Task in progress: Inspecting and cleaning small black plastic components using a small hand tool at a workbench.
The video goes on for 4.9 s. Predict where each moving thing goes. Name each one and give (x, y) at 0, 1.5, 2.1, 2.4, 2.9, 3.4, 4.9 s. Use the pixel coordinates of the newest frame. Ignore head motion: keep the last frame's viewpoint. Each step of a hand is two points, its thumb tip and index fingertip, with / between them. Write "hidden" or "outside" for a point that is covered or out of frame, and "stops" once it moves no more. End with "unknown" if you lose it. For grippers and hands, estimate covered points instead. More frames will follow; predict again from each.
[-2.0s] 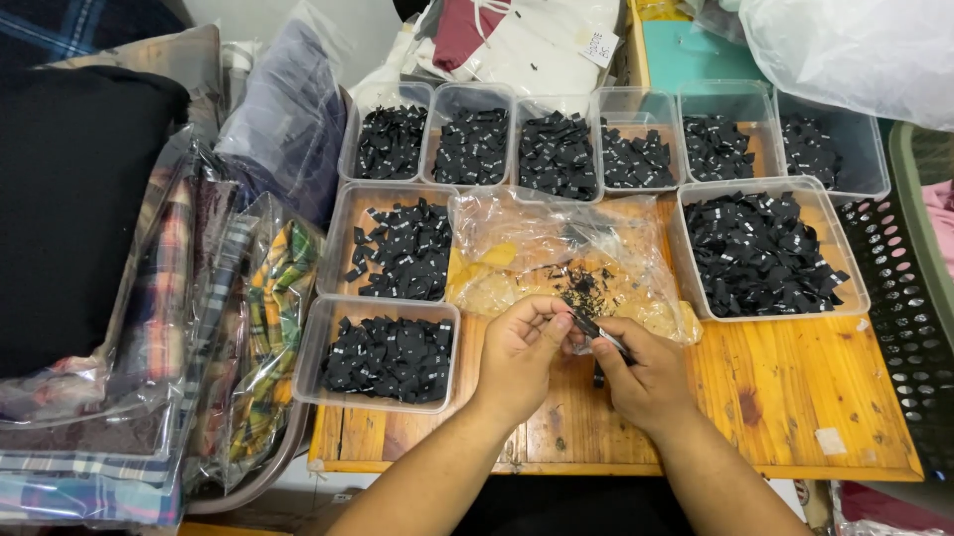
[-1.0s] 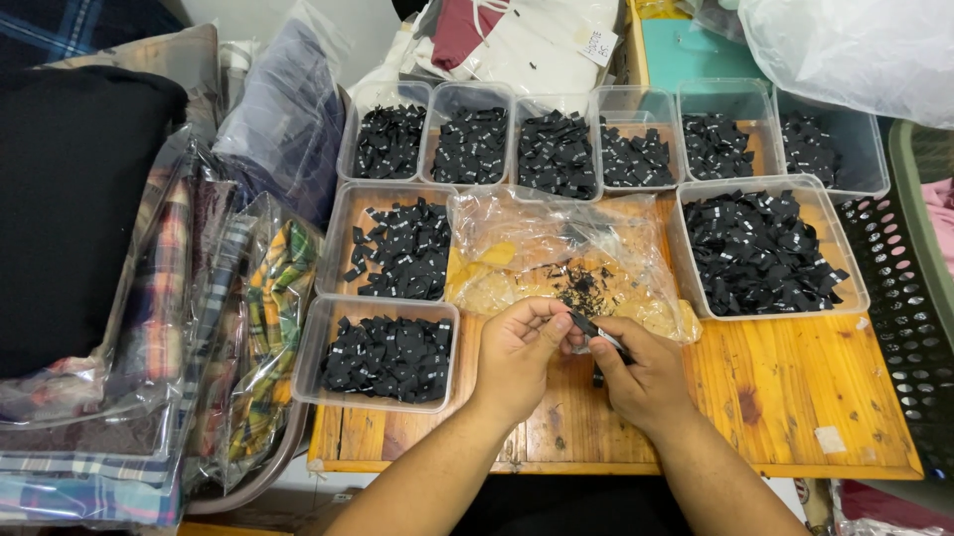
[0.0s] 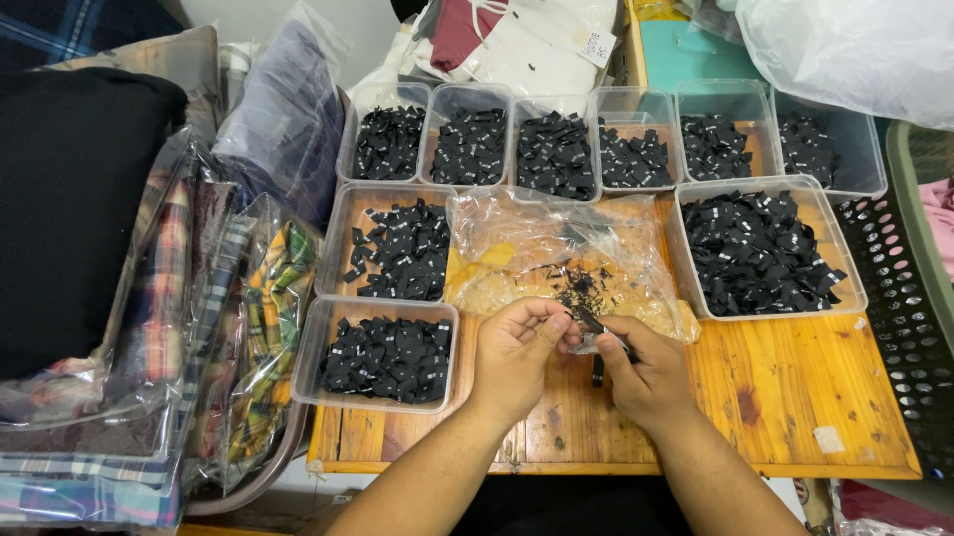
black thread snips: (602, 331) (601, 336) (601, 336) (601, 337) (608, 331) (602, 335) (615, 310)
left hand: (565, 316)/(569, 314) (571, 321)/(573, 316) (570, 321)/(574, 316) (569, 321)/(573, 316) (570, 320)/(572, 315) (574, 323)/(576, 316) (531, 306)/(568, 296)
right hand: (599, 333)/(584, 331) (590, 333)/(577, 331) (590, 333)/(579, 329) (590, 333)/(578, 329) (608, 323)/(588, 324) (596, 329)/(581, 327) (627, 317)/(604, 310)

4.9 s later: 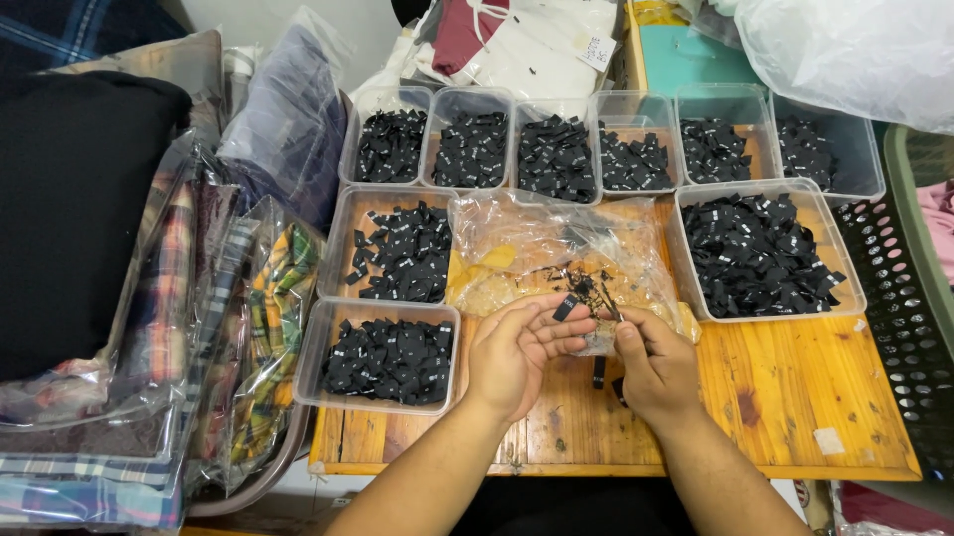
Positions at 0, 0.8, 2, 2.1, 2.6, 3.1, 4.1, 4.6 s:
black thread snips: (616, 311) (621, 323) (630, 325) (631, 326) (635, 326) (640, 330) (656, 321) (643, 328)
small black size label: (565, 307) (563, 307) (562, 303) (563, 301) (555, 233) (547, 163) hidden hidden
small black size label: (599, 372) (599, 372) (599, 372) (599, 372) (599, 372) (599, 372) (589, 340) (583, 322)
left hand: (532, 308)/(569, 298) (552, 314)/(565, 299) (558, 312)/(566, 290) (565, 316)/(567, 293) (564, 204)/(568, 183) (550, 171)/(556, 150) (603, 394)/(605, 393) (564, 322)/(577, 319)
right hand: (628, 319)/(605, 311) (608, 325)/(607, 310) (616, 333)/(622, 303) (615, 332)/(625, 300) (615, 336)/(627, 301) (618, 337)/(633, 304) (640, 327)/(656, 298) (617, 332)/(607, 318)

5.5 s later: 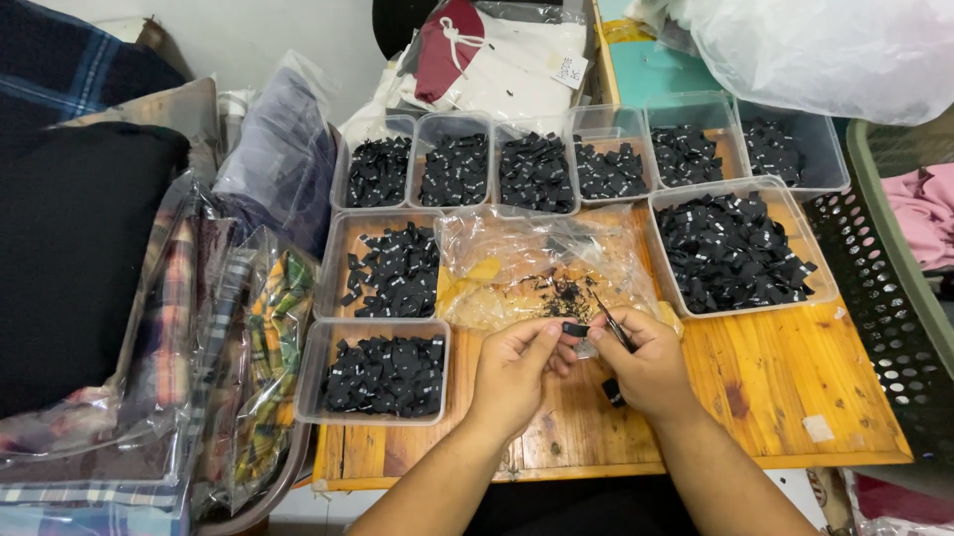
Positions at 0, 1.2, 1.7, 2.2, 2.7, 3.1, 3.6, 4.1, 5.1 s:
left hand: (555, 327)/(573, 320) (557, 328)/(575, 309) (579, 339)/(579, 317) (576, 330)/(580, 318) (562, 327)/(566, 306) (563, 329)/(565, 307) (568, 332)/(572, 315) (573, 332)/(578, 316) (573, 339)/(568, 310)

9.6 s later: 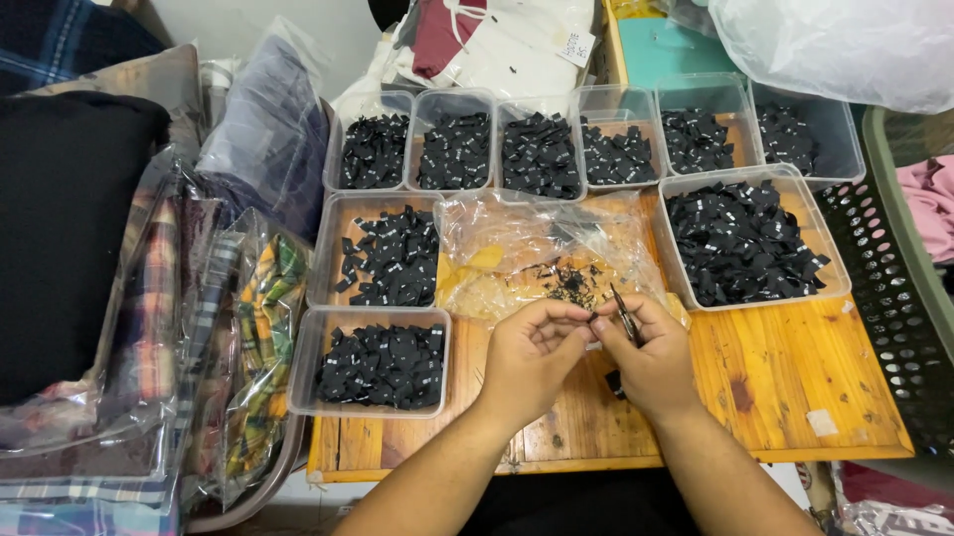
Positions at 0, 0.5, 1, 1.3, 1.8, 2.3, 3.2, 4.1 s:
black thread snips: (625, 317) (622, 317) (624, 308) (623, 317) (622, 317) (592, 315) (579, 323) (575, 320)
small black size label: (592, 317) (588, 316) (587, 308) (589, 320) (589, 316) (572, 306) (569, 314) (568, 315)
left hand: (586, 329)/(590, 314) (586, 322)/(580, 302) (589, 335)/(585, 316) (578, 334)/(590, 316) (586, 326)/(593, 312) (564, 312)/(570, 305) (561, 318)/(571, 318) (561, 319)/(569, 323)
right hand: (600, 318)/(602, 304) (600, 322)/(598, 313) (597, 324)/(594, 329) (599, 322)/(596, 328) (601, 319)/(594, 322) (601, 330)/(588, 346) (588, 336)/(572, 339) (585, 336)/(578, 348)

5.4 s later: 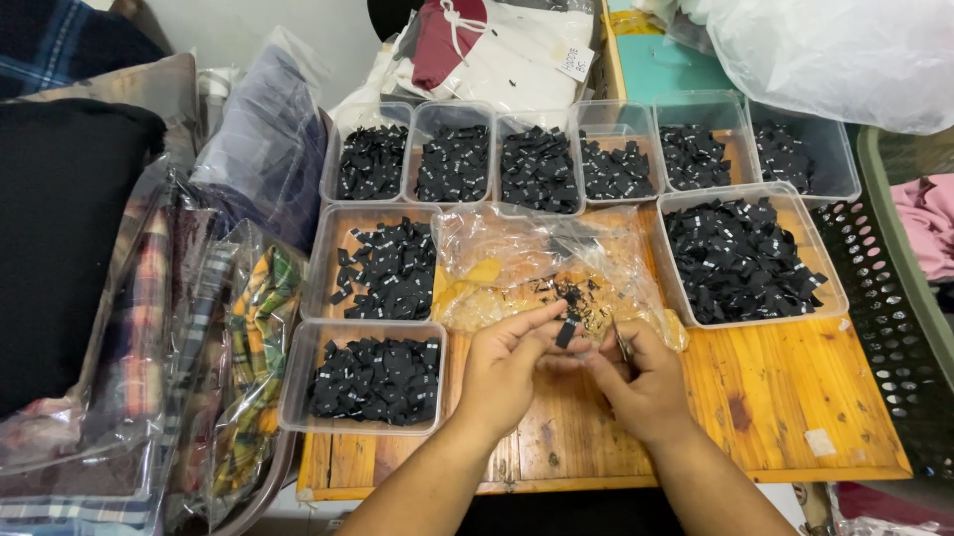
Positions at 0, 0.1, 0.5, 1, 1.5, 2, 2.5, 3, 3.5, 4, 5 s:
black thread snips: (623, 347) (621, 355) (611, 348) (605, 347) (633, 321) (625, 326) (627, 325) (589, 331) (610, 347) (612, 350) (629, 329)
small black size label: (566, 332) (567, 331) (573, 333) (573, 332) (582, 340) (582, 341) (583, 333) (569, 327) (573, 333) (575, 334) (586, 335)
left hand: (552, 332)/(566, 298) (545, 337)/(566, 301) (552, 344)/(570, 307) (559, 349)/(567, 298) (574, 345)/(582, 341) (574, 347)/(582, 340) (578, 343)/(582, 329) (560, 332)/(566, 324) (562, 339)/(577, 312) (565, 357)/(577, 303) (579, 341)/(583, 333)
right hand: (585, 359)/(597, 358) (570, 369)/(582, 346) (582, 348)/(580, 334) (580, 350)/(577, 332) (604, 333)/(593, 326) (592, 340)/(589, 335) (595, 332)/(589, 334) (607, 339)/(579, 362) (575, 352)/(580, 329) (578, 346)/(578, 334) (597, 335)/(590, 325)

